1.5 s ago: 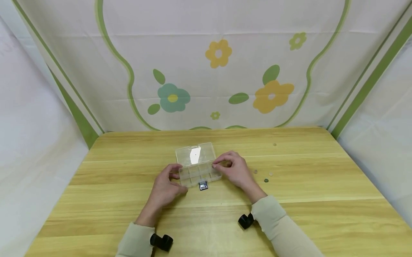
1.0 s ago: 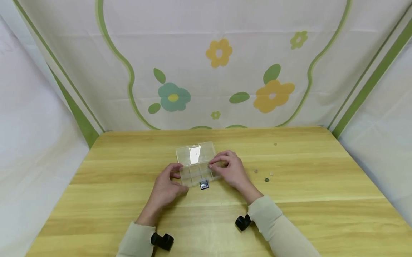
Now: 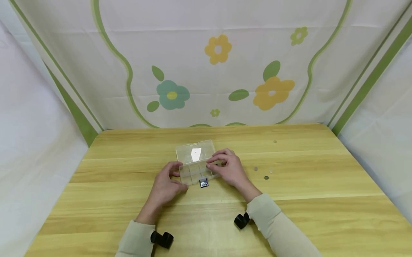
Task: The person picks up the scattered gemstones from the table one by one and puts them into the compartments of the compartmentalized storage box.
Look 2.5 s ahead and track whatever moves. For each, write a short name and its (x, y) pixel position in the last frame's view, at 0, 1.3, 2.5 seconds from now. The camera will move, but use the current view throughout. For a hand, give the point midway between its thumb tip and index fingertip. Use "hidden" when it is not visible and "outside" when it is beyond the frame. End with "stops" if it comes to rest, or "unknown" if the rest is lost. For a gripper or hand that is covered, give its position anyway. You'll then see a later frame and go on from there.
small dark gemstone: (207, 165) (209, 165) (217, 165)
right hand: (207, 166) (208, 165) (233, 155)

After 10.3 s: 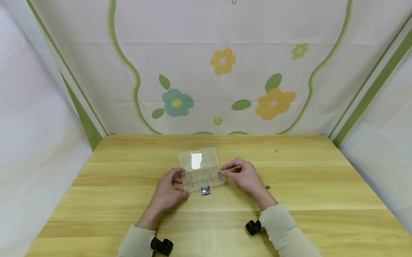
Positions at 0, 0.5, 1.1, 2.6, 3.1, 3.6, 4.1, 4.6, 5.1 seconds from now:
gray gemstone: (220, 173) (218, 172) (214, 172) (201, 181) (200, 181) (200, 181) (200, 184) stops
right hand: (222, 172) (218, 171) (214, 173) (200, 182) (199, 183) (199, 183) (200, 181) (210, 178) (224, 173)

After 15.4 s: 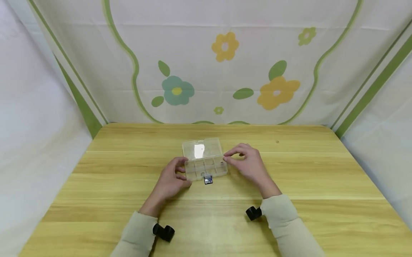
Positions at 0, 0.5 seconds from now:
right hand: (224, 158) (243, 159)

